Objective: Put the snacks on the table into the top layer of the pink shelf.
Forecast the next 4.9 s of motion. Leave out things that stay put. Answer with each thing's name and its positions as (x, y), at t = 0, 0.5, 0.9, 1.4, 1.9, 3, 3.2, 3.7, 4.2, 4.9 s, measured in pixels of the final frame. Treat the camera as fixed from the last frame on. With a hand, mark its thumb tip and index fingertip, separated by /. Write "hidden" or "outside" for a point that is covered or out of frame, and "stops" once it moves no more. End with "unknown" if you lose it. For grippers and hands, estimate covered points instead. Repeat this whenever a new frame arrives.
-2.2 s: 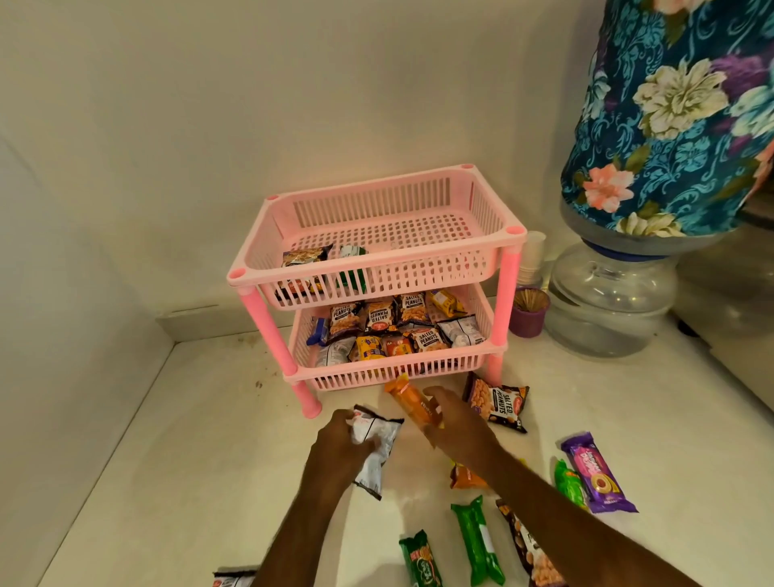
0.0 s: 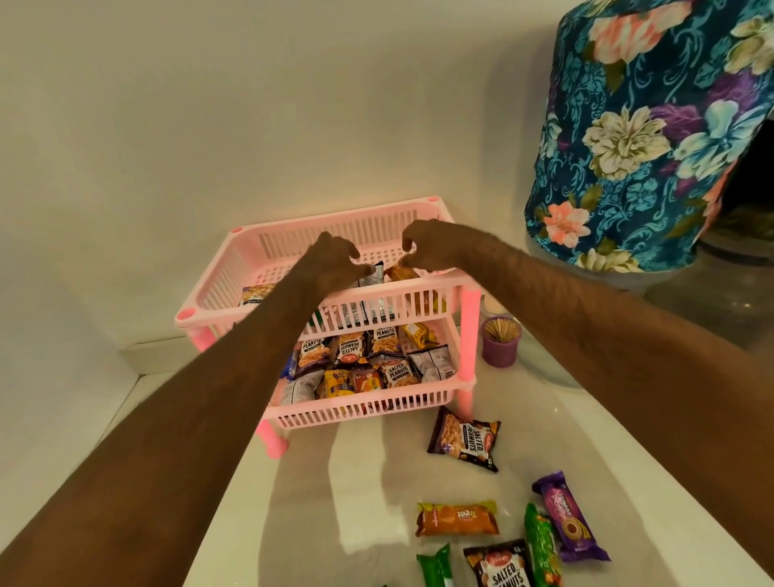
salted peanuts packet: (464, 438) (464, 438) (464, 438) (464, 438) (477, 438) (488, 434) (490, 406) (417, 252) (366, 221) (373, 250)
purple biscuit pack: (568, 518) (568, 518) (568, 518) (568, 518) (565, 516) (558, 475) (547, 421) (493, 246) (420, 224) (410, 250)
left hand: (375, 266)/(356, 255) (390, 307)/(377, 282) (415, 435)/(407, 411) (463, 494)/(450, 458) (493, 450)/(462, 423) (495, 464)/(488, 421) (495, 434)/(490, 387) (420, 279)/(413, 224) (362, 248)/(361, 198) (367, 261)/(362, 244)
right hand: (402, 256)/(405, 247) (435, 292)/(444, 285) (490, 418)/(492, 408) (547, 498)/(544, 468) (559, 517)/(553, 475) (546, 485)/(556, 459) (532, 420)/(545, 398) (479, 236)/(494, 216) (412, 221)/(421, 201) (404, 245)/(406, 230)

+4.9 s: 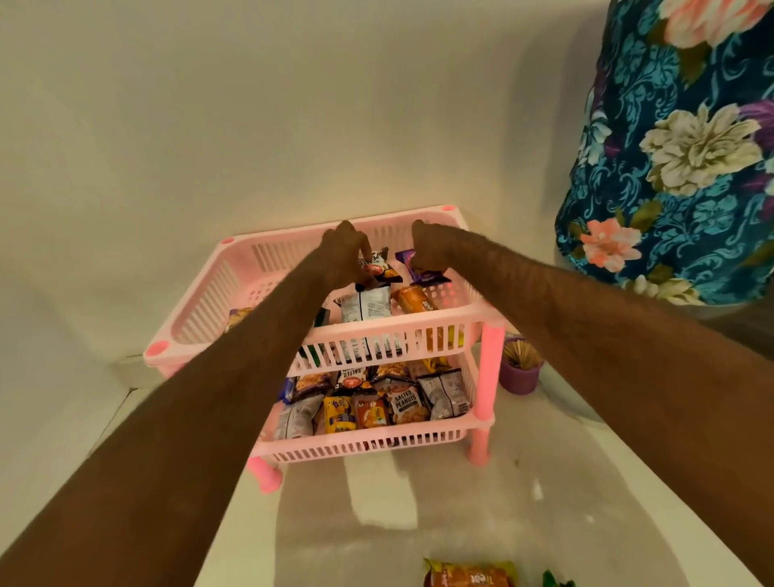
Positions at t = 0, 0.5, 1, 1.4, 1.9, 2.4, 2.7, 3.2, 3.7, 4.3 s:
dark green biscuit pack: outside outside outside outside outside outside outside (339, 517) (270, 296) (285, 252)
salted peanuts packet: outside outside outside outside outside outside outside (461, 466) (386, 286) (327, 248)
left hand: (371, 281)/(366, 261) (351, 254)/(360, 254) (389, 307)/(382, 285) (401, 485)/(395, 453) outside outside outside (361, 518)/(336, 476) (288, 296)/(261, 251) (297, 249)/(285, 227)
right hand: (414, 263)/(417, 245) (410, 248)/(406, 238) (410, 300)/(420, 292) (476, 464)/(481, 454) outside outside outside (461, 510)/(442, 416) (382, 316)/(379, 237) (318, 261)/(313, 217)

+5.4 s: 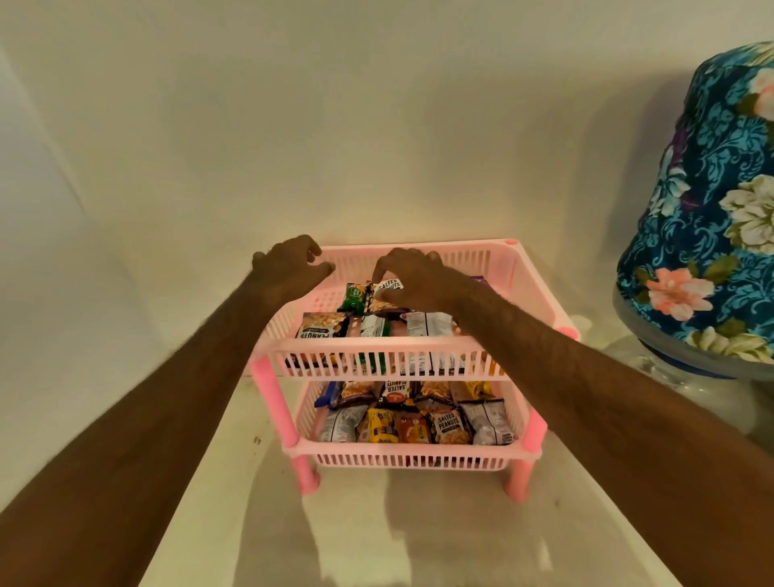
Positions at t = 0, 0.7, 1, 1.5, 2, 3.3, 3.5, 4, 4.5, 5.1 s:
silver-backed peanuts packet: outside outside outside outside outside (306, 266) (313, 272) (307, 287) (307, 298) (319, 301)
left hand: (331, 263)/(316, 253) (205, 503)/(185, 491) outside outside outside (285, 344)/(264, 304) (290, 349)/(261, 308) (296, 350)/(262, 309) (295, 349)/(263, 309) (296, 380)/(248, 322)
right hand: (376, 295)/(375, 282) (279, 477)/(280, 461) outside outside outside (320, 286)/(320, 244) (326, 285)/(323, 254) (311, 302)/(311, 269) (297, 301)/(308, 303) (299, 353)/(307, 358)

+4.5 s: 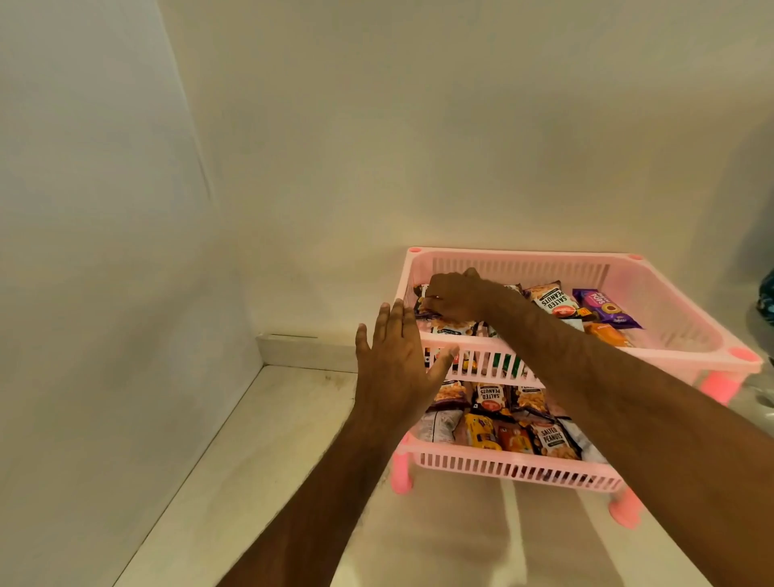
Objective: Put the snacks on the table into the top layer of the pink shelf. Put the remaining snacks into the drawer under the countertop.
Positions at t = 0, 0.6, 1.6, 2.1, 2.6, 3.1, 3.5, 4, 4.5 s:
left hand: (451, 346)/(406, 303) (447, 377)/(407, 315) outside outside outside outside outside outside outside
right hand: (424, 300)/(428, 303) (476, 350)/(481, 355) outside outside outside outside outside outside unknown

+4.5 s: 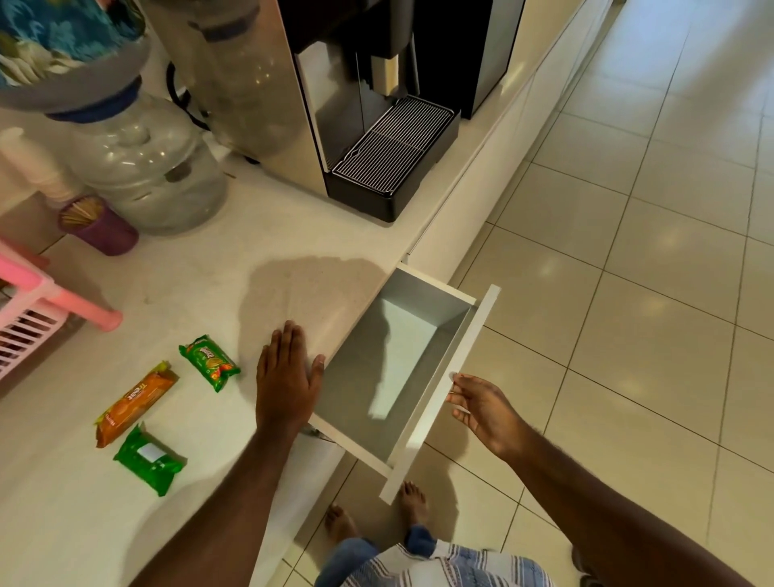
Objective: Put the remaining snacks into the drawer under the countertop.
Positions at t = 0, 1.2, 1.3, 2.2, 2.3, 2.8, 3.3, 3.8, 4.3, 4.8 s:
orange biscuit pack: (135, 404) (135, 404) (135, 404) (148, 390) (148, 389) (179, 356) (322, 363) (396, 373) (404, 383) (401, 383)
green and yellow biscuit pack: (209, 362) (209, 362) (209, 362) (205, 357) (204, 357) (243, 341) (363, 342) (413, 353) (417, 360) (409, 362)
white drawer: (399, 373) (418, 378) stops
left hand: (318, 358)/(295, 329) (295, 367)/(290, 333) (279, 364)/(275, 333) (146, 401)/(138, 390) (143, 405)/(139, 390) (189, 372)/(176, 360) (336, 365)/(316, 346) (414, 371)/(399, 367) (419, 384)/(410, 379) (417, 382)/(405, 378)
right hand: (455, 378)/(451, 377) (428, 370)/(429, 343) (393, 363)/(393, 336) (198, 376)/(223, 350) (200, 375)/(221, 350) (244, 359)/(255, 335) (357, 364)/(370, 333) (416, 370)/(420, 351) (427, 374)/(427, 353) (419, 375)/(421, 354)

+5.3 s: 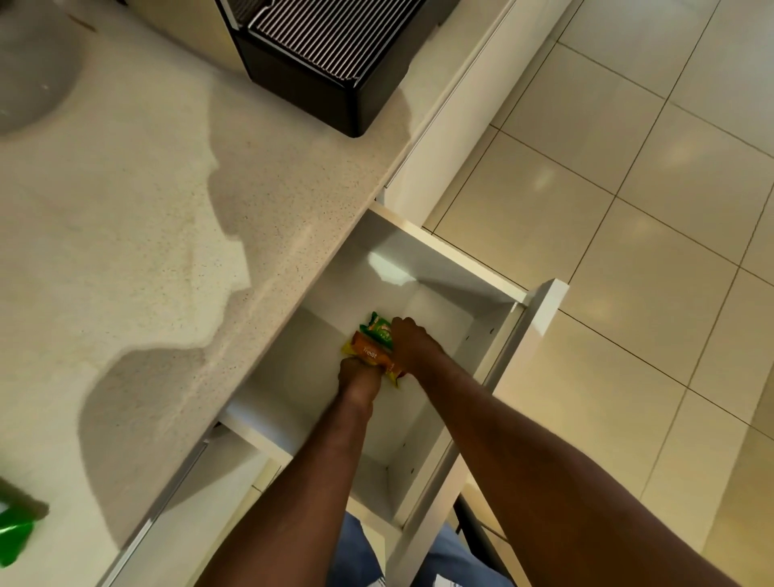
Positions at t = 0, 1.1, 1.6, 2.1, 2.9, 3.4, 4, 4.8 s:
green biscuit pack with white label: (13, 533) (13, 533) outside outside (302, 377) (405, 334) (394, 317) (392, 311)
left hand: (382, 368)/(376, 364) (117, 433)/(52, 401) outside outside (220, 365)/(194, 312) (292, 298)/(267, 249) (293, 297)/(262, 243) (293, 297)/(262, 244)
right hand: (390, 359)/(396, 333) (172, 413)/(162, 378) (29, 497)/(17, 463) outside/(10, 460) (278, 374)/(295, 370) (393, 335)/(405, 328) (399, 329)/(410, 312) (411, 332)/(417, 305)

